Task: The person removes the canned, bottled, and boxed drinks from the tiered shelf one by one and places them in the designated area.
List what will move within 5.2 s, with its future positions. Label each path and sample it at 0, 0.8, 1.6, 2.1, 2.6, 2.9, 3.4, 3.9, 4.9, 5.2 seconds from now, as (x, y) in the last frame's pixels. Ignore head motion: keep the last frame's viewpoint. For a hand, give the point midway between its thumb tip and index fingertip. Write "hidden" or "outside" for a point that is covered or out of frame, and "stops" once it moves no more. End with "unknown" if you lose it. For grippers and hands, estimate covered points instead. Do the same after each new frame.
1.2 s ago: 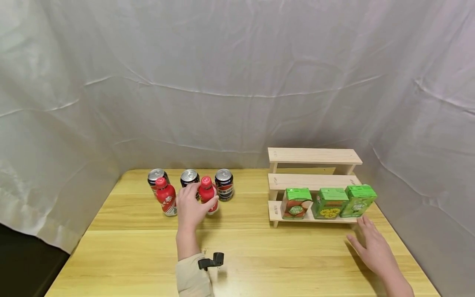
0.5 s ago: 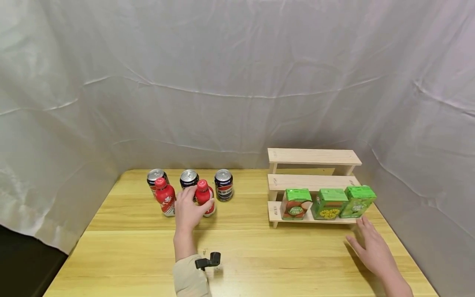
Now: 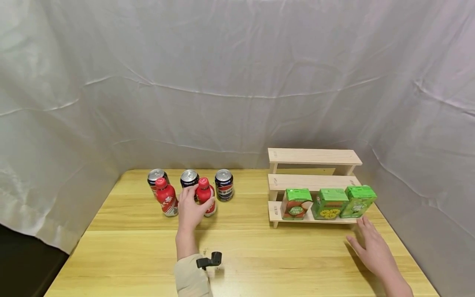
green juice carton with red apple picture: (297, 205) (297, 205) (297, 205) (297, 205) (297, 205) (297, 205) (297, 205) (297, 204) (289, 204) (278, 206)
left hand: (208, 191) (206, 186) (235, 177) (269, 182) (289, 194) (294, 196) (298, 198) (298, 200) (289, 203) (280, 205)

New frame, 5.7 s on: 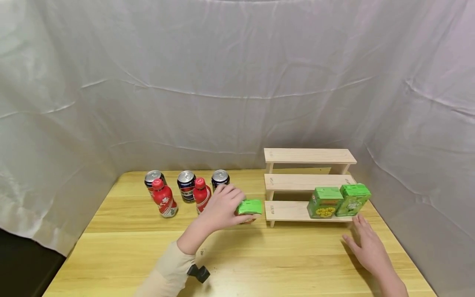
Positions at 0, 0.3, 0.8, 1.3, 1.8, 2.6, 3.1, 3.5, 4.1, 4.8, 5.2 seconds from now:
green juice carton with red apple picture: (249, 211) (238, 217) (220, 225) (196, 227) (178, 226) (153, 223) (147, 223) stops
left hand: (250, 210) (238, 217) (222, 227) (199, 229) (181, 225) (155, 223) (143, 221) (142, 218) (147, 211) stops

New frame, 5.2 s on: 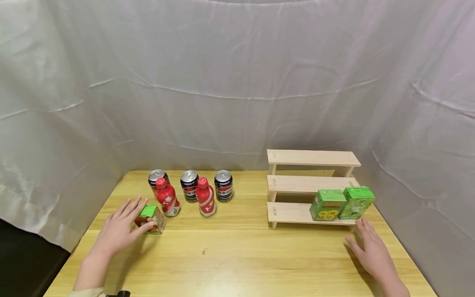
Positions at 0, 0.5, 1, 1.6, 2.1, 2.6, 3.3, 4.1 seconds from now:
left hand: (152, 210) (157, 210) (178, 207) (216, 207) (245, 210) (267, 205) (295, 200) (323, 197)

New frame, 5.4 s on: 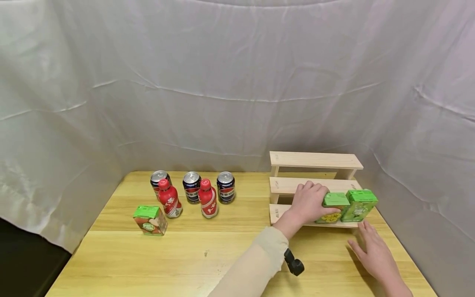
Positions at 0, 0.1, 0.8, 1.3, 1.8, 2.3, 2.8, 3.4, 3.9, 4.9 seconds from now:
green drink carton with yellow flowers: (332, 208) (333, 208) (333, 209) (318, 206) (292, 205) (267, 204) (252, 207) (237, 210) (219, 212) (198, 219)
left hand: (336, 203) (336, 204) (334, 207) (320, 203) (295, 202) (271, 200) (255, 202) (241, 203) (222, 206) (200, 211)

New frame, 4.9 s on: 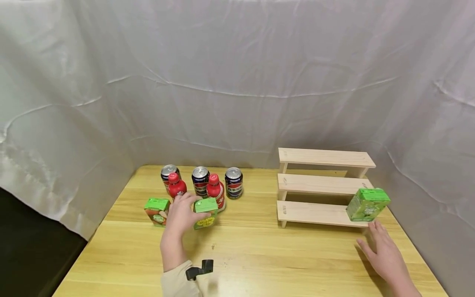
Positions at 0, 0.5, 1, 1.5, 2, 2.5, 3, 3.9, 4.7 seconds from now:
left hand: (208, 206) (204, 207) (198, 209) (197, 208) (197, 208) (199, 206) (205, 202) (249, 198) (295, 203)

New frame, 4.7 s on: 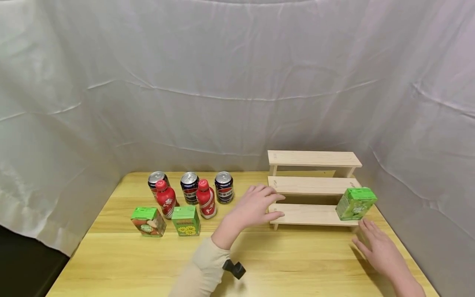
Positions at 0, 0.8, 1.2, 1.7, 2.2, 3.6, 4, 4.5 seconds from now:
green juice carton with pale green fruit picture: (356, 204) (356, 204) (356, 204) (356, 204) (359, 203) (349, 205) (344, 206) (333, 202)
left hand: (286, 206) (318, 201) (335, 197) (350, 196) (360, 197) (348, 199) (343, 201) (333, 199)

